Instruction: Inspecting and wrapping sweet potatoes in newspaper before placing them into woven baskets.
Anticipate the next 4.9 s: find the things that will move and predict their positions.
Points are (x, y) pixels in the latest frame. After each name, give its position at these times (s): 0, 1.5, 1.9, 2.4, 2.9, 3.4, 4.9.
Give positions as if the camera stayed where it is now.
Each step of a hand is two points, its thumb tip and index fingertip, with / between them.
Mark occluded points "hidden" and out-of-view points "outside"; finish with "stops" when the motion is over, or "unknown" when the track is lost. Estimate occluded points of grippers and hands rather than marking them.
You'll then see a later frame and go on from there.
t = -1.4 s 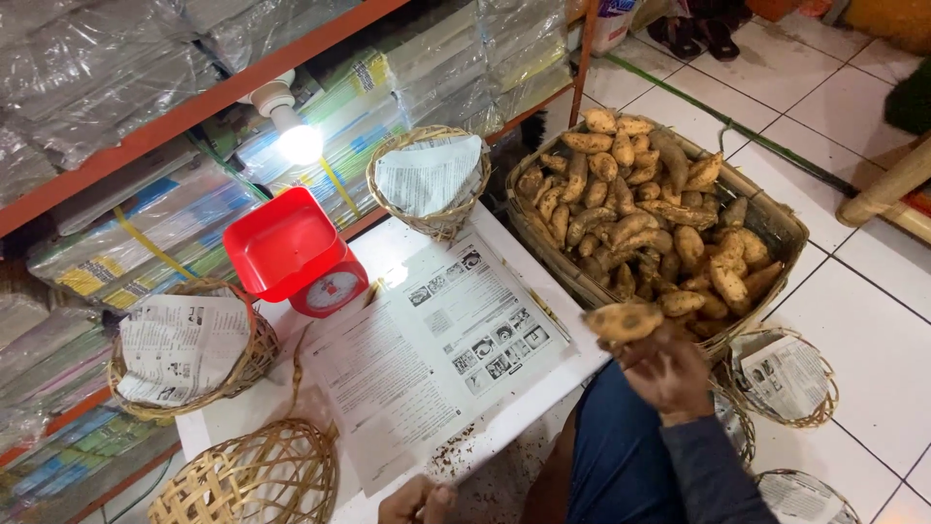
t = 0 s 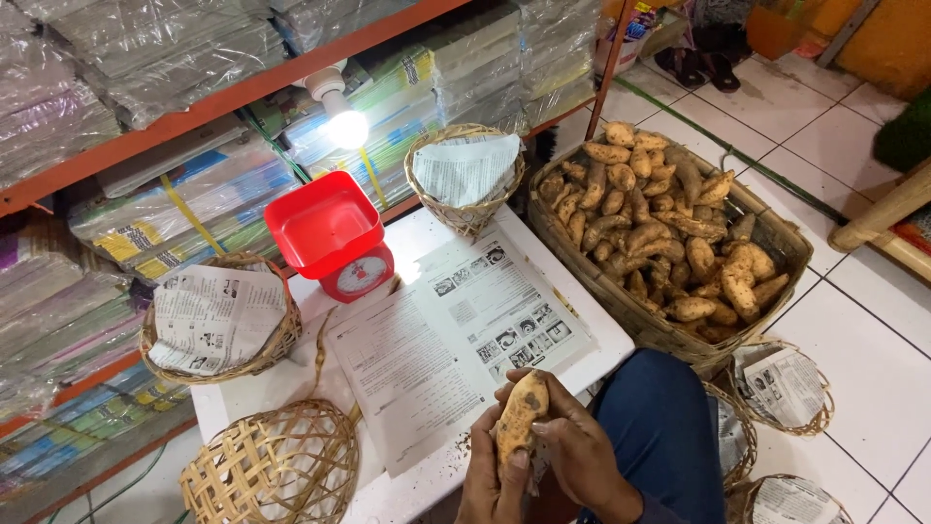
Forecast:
tan sweet potato with dark patches: (521, 415) (530, 426) (535, 430) (531, 442) (544, 452) (538, 446) (534, 448)
left hand: (521, 448)/(509, 402) (530, 451)/(544, 420) (525, 455)/(553, 424) (540, 474)/(530, 421) (536, 473)/(552, 433) (529, 469)/(547, 427) (516, 464)/(531, 416)
right hand: (539, 424)/(510, 374) (545, 437)/(518, 400) (529, 423)/(517, 400) (535, 405)/(514, 414) (577, 429)/(580, 421) (551, 452)/(518, 418) (552, 442)/(514, 425)

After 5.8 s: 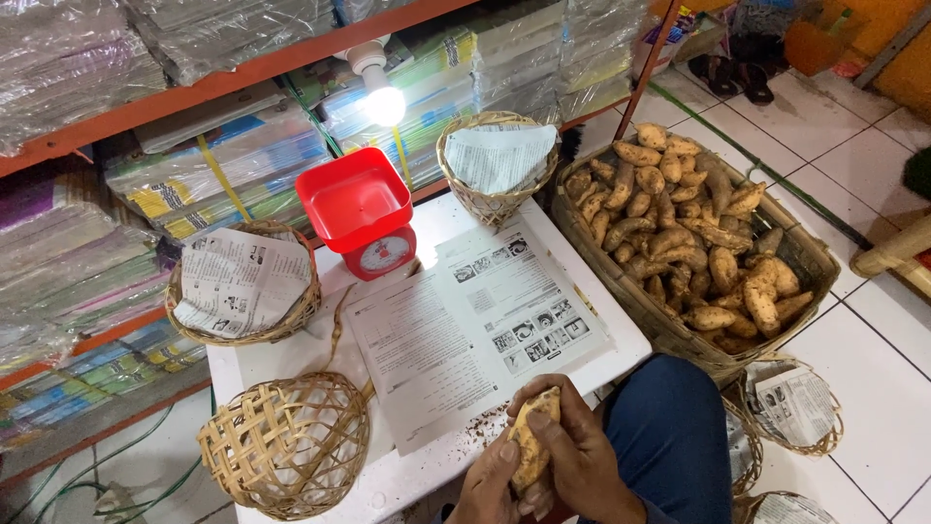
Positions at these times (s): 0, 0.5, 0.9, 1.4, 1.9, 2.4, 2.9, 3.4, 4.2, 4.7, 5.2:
tan sweet potato with dark patches: (532, 437) (535, 438) (536, 438) (538, 424) (507, 436) (526, 452) (533, 437) (522, 438) (525, 444) (527, 450) (533, 448)
left hand: (513, 440)/(550, 417) (519, 443)/(557, 420) (521, 445)/(553, 417) (538, 455)/(552, 445) (483, 419)/(508, 405) (517, 437)/(529, 415) (514, 430)/(537, 402) (502, 421)/(534, 401) (513, 430)/(531, 400) (508, 422)/(551, 412) (515, 424)/(540, 399)
right hand: (533, 409)/(523, 401) (554, 434)/(519, 402) (563, 415)/(519, 399) (540, 384)/(525, 386) (539, 458)/(532, 445) (533, 453)/(516, 388) (539, 448)/(507, 396) (594, 419)/(576, 429) (525, 439)/(504, 401) (534, 421)/(503, 411) (539, 443)/(512, 414)

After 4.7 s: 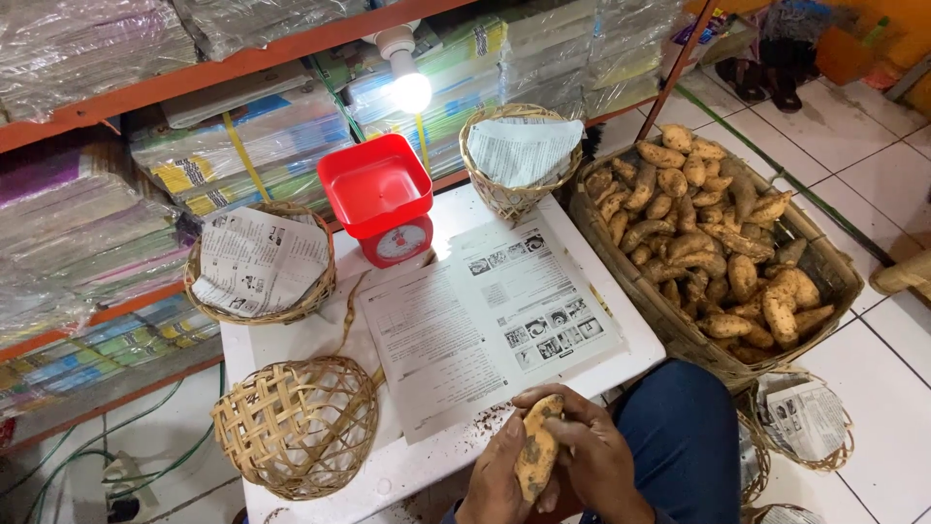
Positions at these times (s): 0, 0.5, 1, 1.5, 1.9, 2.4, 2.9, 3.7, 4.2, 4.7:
tan sweet potato with dark patches: (537, 447) (542, 445) (541, 443) (541, 445) (535, 442) (533, 447) (542, 435) (530, 418) (535, 403) (543, 395)
left hand: (518, 417)/(562, 410) (525, 419)/(551, 396) (523, 419)/(553, 392) (525, 417)/(557, 394) (527, 425)/(546, 397) (519, 405)/(561, 464) (538, 431)/(538, 388) (553, 442)/(536, 388) (542, 436)/(525, 381) (550, 435)/(528, 400)
right hand: (546, 418)/(515, 406) (549, 440)/(524, 409) (550, 436)/(519, 410) (556, 392)/(514, 410) (533, 423)/(513, 394) (538, 413)/(526, 399) (542, 391)/(531, 397) (539, 389)/(521, 377) (529, 395)/(526, 359) (576, 330)/(543, 367)

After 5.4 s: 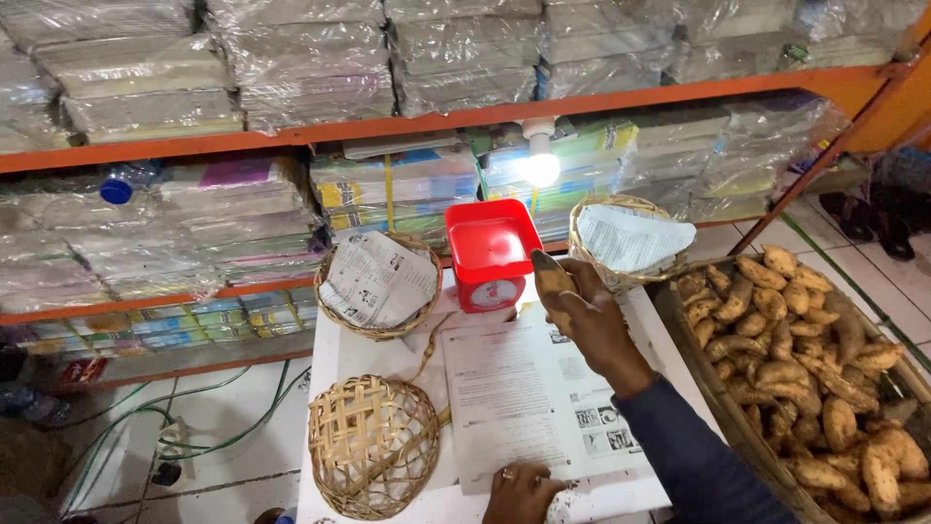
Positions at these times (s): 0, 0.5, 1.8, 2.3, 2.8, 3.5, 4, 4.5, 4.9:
tan sweet potato with dark patches: (554, 287) (479, 232) (500, 232) stops
long speckled tan sweet potato: (882, 477) (882, 477) (882, 477) (877, 463) (869, 464) (684, 493) (670, 498) (648, 498) (643, 508)
left hand: (573, 519)/(563, 483) (561, 477)/(551, 488) unknown
right hand: (550, 296)/(550, 269) (478, 251)/(474, 223) (883, 512)/outside (864, 465)/(886, 457) (898, 469)/(841, 421) (668, 476)/(676, 461) (671, 472)/(663, 464) (672, 497)/(641, 447) (686, 498)/(631, 459)

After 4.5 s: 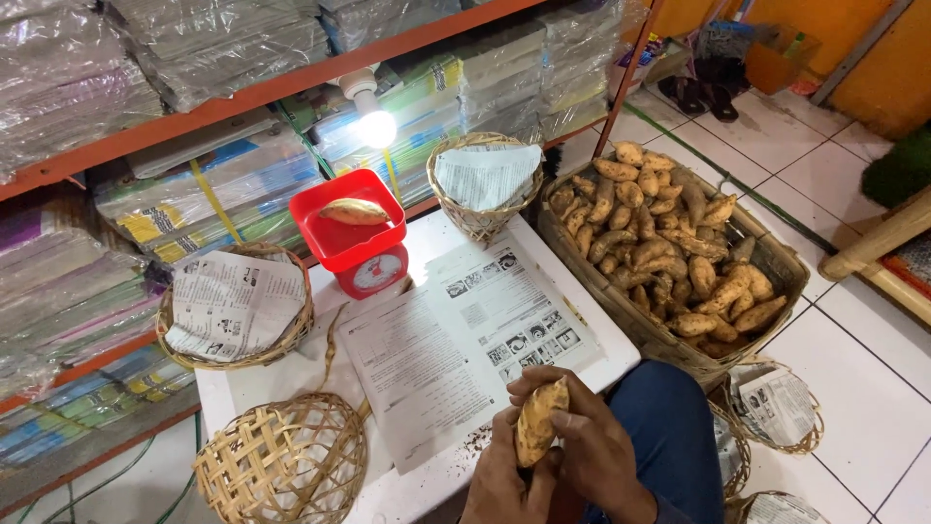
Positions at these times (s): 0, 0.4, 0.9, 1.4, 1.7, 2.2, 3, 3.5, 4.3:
right hand: (555, 413)/(524, 378) (564, 410)/(516, 393) (564, 418)/(517, 403) (571, 420)/(525, 397) (564, 426)/(526, 409) (576, 408)/(524, 407) (574, 418)/(528, 397) (573, 416)/(528, 392) (563, 396)/(533, 386)

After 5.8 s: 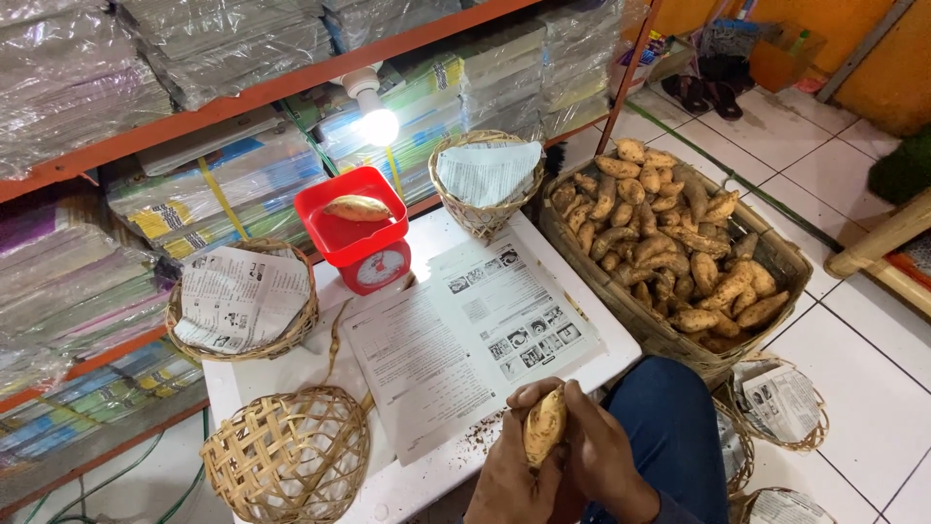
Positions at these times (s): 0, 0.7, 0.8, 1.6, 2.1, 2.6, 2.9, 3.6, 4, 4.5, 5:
long speckled tan sweet potato: (544, 426) (542, 422) (543, 424) (540, 416) (543, 413) (547, 421) (543, 419) (521, 403) (520, 406) (520, 400) (523, 413)
left hand: (555, 447)/(530, 400) (556, 443)/(536, 404) (556, 448)/(521, 404) (547, 437)/(529, 398) (542, 437)/(540, 399) (554, 443)/(535, 387) (548, 444)/(532, 390) (523, 430)/(518, 377) (527, 435)/(511, 377) (519, 427)/(508, 375) (509, 418)/(520, 383)
right hand: (571, 383)/(524, 401) (550, 431)/(518, 397) (549, 433)/(521, 399) (544, 414)/(516, 392) (546, 436)/(522, 380) (567, 394)/(524, 397) (572, 379)/(519, 395) (546, 408)/(547, 391) (538, 408)/(538, 398) (567, 426)/(552, 432) (534, 430)/(533, 373)

